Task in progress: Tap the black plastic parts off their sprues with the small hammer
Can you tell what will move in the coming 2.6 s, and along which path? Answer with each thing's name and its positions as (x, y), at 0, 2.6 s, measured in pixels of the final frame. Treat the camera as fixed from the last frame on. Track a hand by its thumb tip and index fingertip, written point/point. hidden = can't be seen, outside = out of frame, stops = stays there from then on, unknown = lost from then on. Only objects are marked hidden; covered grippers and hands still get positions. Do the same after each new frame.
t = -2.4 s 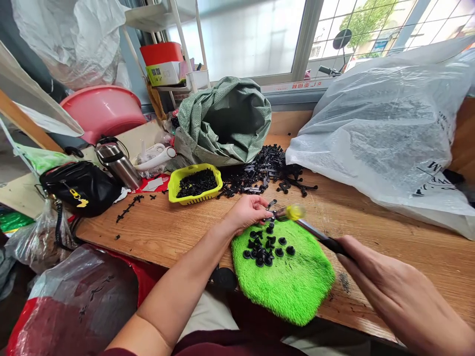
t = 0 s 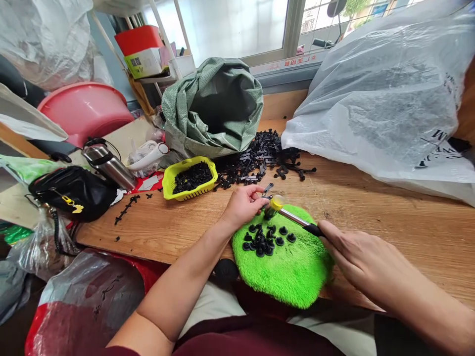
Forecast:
small hammer with yellow tip and black handle: (303, 223) (347, 237)
black plastic sprue with parts: (266, 193) (283, 218)
left hand: (268, 202)/(268, 195) (289, 223)/(293, 218)
right hand: (327, 238)/(321, 241) (382, 269)/(361, 263)

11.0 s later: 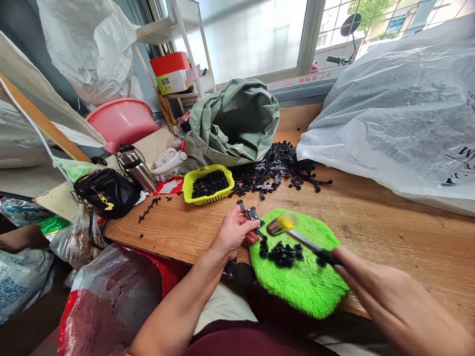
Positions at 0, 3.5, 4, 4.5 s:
small hammer with yellow tip and black handle: (312, 247) (301, 275) hidden hidden
black plastic sprue with parts: (251, 216) (247, 253) hidden hidden
left hand: (266, 221)/(254, 215) (253, 265)/(250, 266) (134, 308)/(118, 308) (263, 193)/(273, 185)
right hand: (353, 267)/(337, 270) (342, 309)/(329, 295) unknown

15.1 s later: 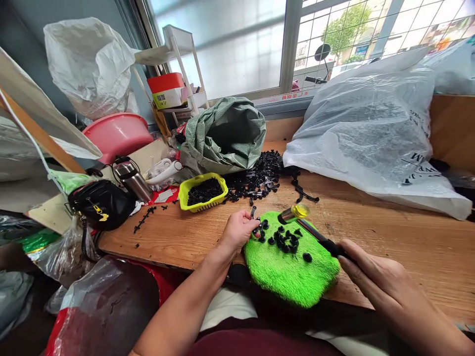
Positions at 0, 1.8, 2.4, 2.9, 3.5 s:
small hammer with yellow tip and black handle: hidden (342, 254) (307, 247) (298, 244) (369, 245)
black plastic sprue with parts: (254, 218) (263, 238) (265, 239) (264, 237) (272, 207)
left hand: (263, 221)/(253, 221) (260, 237)/(265, 232) (263, 239)/(267, 240) (261, 237)/(264, 243) (275, 213)/(266, 207)

